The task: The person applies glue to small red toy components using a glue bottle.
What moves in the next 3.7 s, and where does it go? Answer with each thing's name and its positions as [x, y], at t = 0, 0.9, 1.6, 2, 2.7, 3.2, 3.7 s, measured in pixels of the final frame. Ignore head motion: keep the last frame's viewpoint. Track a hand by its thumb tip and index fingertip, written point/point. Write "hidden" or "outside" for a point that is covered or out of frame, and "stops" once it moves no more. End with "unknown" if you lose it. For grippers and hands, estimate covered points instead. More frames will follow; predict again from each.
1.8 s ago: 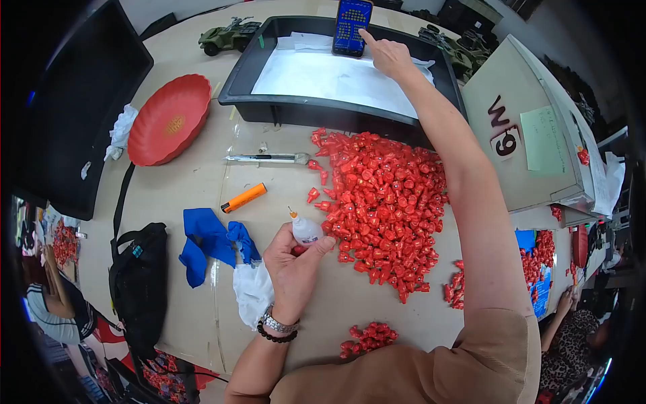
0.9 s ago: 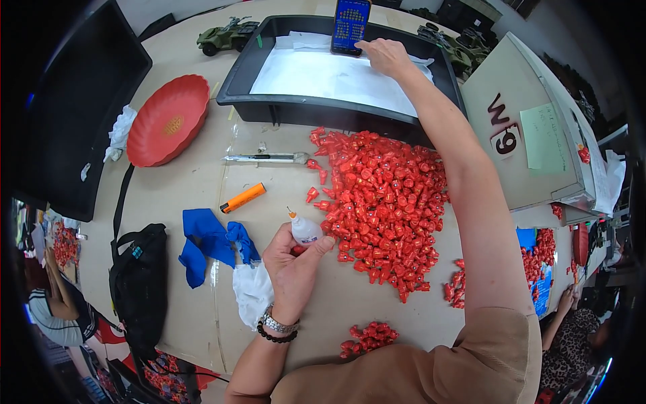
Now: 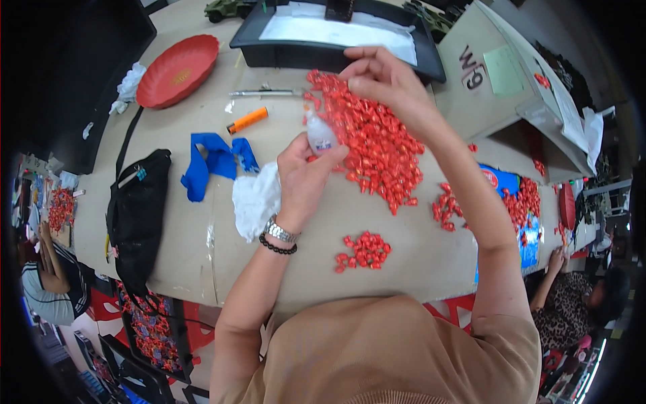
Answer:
small white glue bottle: [321, 135] [411, 177] [420, 183] [428, 185] [434, 206] [428, 211] [425, 210]
handful of red toy parts: [312, 159] [332, 203] [349, 223] [349, 228] stops
red cone-shaped toy part: hidden hidden [362, 188] [370, 195] [367, 200] [369, 202] [371, 204]
left hand: [342, 149]/[333, 143] [348, 181]/[353, 167] [353, 186]/[367, 184] [362, 196]/[370, 192] [357, 193]/[367, 194] [356, 197]/[369, 196] [358, 197]/[369, 200]
right hand: [352, 83]/[350, 54] [408, 177]/[394, 159] [415, 192]/[419, 153] [425, 195]/[438, 178] [437, 210]/[445, 196] [423, 217]/[434, 203] [419, 214]/[429, 201]

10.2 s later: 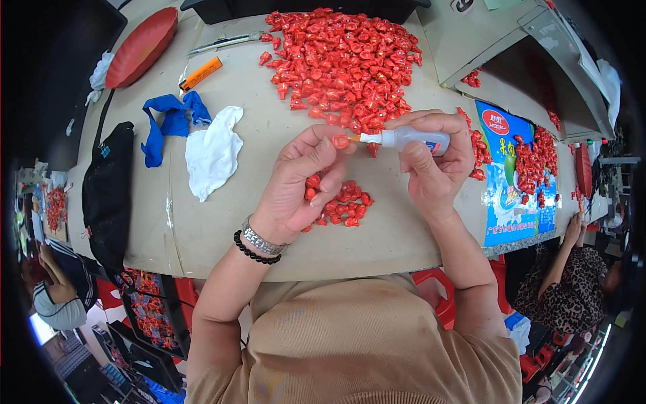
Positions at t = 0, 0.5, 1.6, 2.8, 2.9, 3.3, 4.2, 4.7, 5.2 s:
small white glue bottle: [414, 140] [417, 139] [421, 122] [340, 155] [367, 122] [399, 104] [393, 120] [383, 128] [380, 132]
handful of red toy parts: [313, 185] [312, 184] [309, 178] [245, 136] [251, 140] [300, 163] [313, 181] hidden hidden
red cone-shaped toy part: [340, 141] [339, 141] [329, 136] [239, 88] [248, 89] [322, 117] [343, 137] [337, 141] [335, 142]
small red toy cap piece: hidden hidden hidden hidden hidden [356, 111] [349, 131] [343, 137] [340, 139]
left hand: [325, 142]/[340, 133] [324, 141]/[337, 135] [311, 134]/[330, 130] [221, 95]/[243, 89] [229, 96]/[252, 91] [303, 117]/[316, 118] [330, 135]/[333, 144] [330, 141]/[329, 145] [330, 142]/[329, 144]
right hand: [409, 141]/[420, 124] [415, 138]/[426, 123] [422, 121]/[428, 104] [327, 164]/[337, 157] [337, 138]/[346, 133] [361, 114]/[361, 97] [350, 131]/[355, 124] [342, 140]/[353, 132] [339, 141]/[352, 136]

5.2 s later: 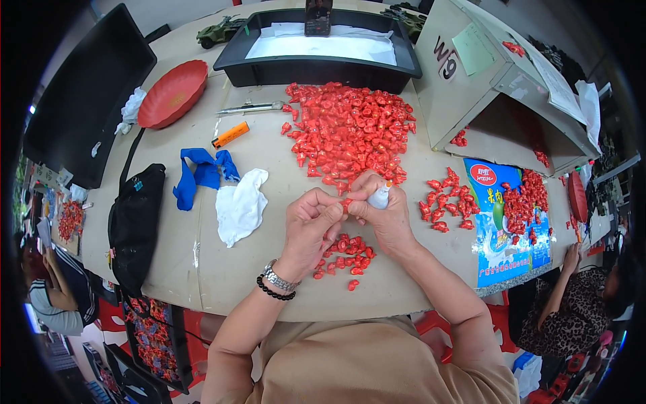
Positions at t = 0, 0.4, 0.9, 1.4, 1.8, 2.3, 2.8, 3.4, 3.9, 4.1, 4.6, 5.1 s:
small white glue bottle: [380, 197] [378, 197] [377, 197] [380, 195] [385, 193] [385, 205] [388, 191] [458, 206] [442, 207] [430, 196] [454, 180] [495, 177]
handful of red toy parts: hidden hidden hidden hidden [316, 217] [317, 214] [317, 211] [313, 216] [312, 213] [312, 212] [313, 212] [298, 218]
red cone-shaped toy part: [344, 205] [343, 205] [343, 205] [346, 199] [345, 197] [345, 203] [349, 190] [426, 194] hidden hidden hidden hidden
small red toy cap piece: [348, 203] [347, 203] [347, 203] [350, 197] [353, 194] [351, 203] [353, 190] [432, 195] hidden hidden hidden hidden
cluster of assembled red toy pieces: [448, 201] [448, 201] [448, 201] [448, 201] [448, 201] [448, 201] [448, 201] [448, 201] [448, 201] [448, 201] [474, 210] [464, 173]
left hand: [340, 205]/[339, 207] [340, 205]/[339, 207] [338, 204]/[338, 207] [340, 202]/[339, 203] [339, 202]/[335, 195] [332, 206]/[339, 201] [342, 203]/[329, 179] [344, 207]/[327, 178] [342, 204]/[329, 180] [341, 203]/[329, 181] [341, 204]/[333, 188] [308, 191]/[313, 174]
right hand: [347, 204]/[358, 201] [347, 206]/[355, 200] [346, 206]/[354, 199] [348, 200]/[353, 191] [353, 196]/[358, 188] [348, 210]/[356, 199] [356, 193]/[362, 188] [435, 200]/[439, 200] [420, 195]/[423, 191] [409, 190]/[413, 175] [438, 178]/[445, 155] [482, 167]/[483, 157]

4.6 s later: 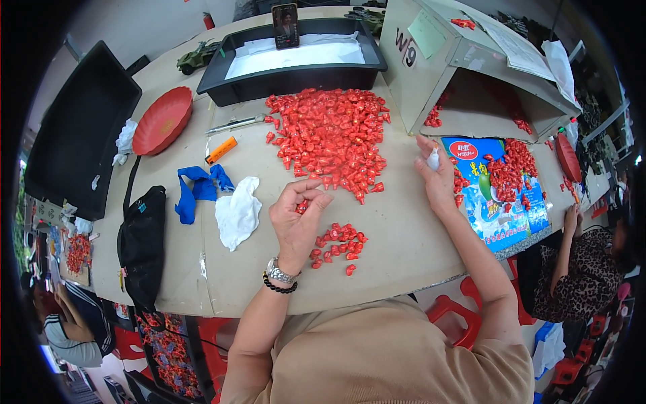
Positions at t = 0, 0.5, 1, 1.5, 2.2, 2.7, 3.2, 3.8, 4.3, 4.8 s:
small white glue bottle: [433, 160] [474, 151] [376, 154] [371, 174] [371, 185] stops
handful of red toy parts: [302, 207] [289, 215] [306, 221] [307, 222] [314, 221] [317, 222] [316, 221] [313, 222] stops
cluster of assembled red toy pieces: [457, 184] [443, 151] stops
left hand: [326, 196]/[316, 183] [294, 189]/[297, 173] [305, 182]/[321, 176] [307, 188]/[318, 177] [300, 183]/[324, 196] [302, 183]/[325, 198] [302, 184]/[325, 199] [305, 188]/[320, 191] [315, 192]/[316, 183] [317, 195]/[311, 184]
right hand: [418, 160]/[421, 138] [460, 143]/[460, 134] [362, 167]/[360, 138] [363, 186]/[369, 165] [370, 194]/[375, 178] [364, 200]/[370, 183] [367, 194]/[369, 179] stops

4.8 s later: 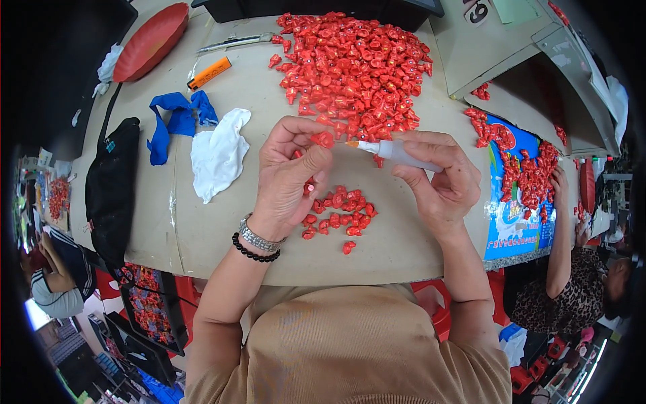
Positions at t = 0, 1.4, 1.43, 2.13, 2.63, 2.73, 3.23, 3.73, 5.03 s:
small white glue bottle: [405, 153] [400, 150] [400, 150] [397, 151] [396, 153] [397, 153] [397, 152] [419, 129] [392, 211]
handful of red toy parts: [309, 186] [306, 186] [307, 187] [311, 191] [311, 189] [312, 190] [313, 190] [300, 177] [290, 168]
red cone-shaped toy part: [323, 140] [320, 142] [321, 143] [328, 149] [329, 142] [331, 143] [332, 146] [310, 125] [298, 114]
left hand: [326, 148]/[320, 130] [323, 151]/[312, 133] [325, 152]/[312, 133] [332, 158]/[317, 138] [318, 138]/[327, 135] [321, 140]/[331, 139] [324, 150]/[332, 137] [294, 132]/[310, 121] [284, 119]/[296, 112]
right hand: [399, 161]/[410, 146] [392, 163]/[406, 142] [393, 163]/[408, 143] [389, 165]/[405, 145] [392, 164]/[409, 144] [391, 164]/[408, 144] [390, 164]/[408, 143] [408, 140]/[407, 111] [379, 210]/[385, 201]

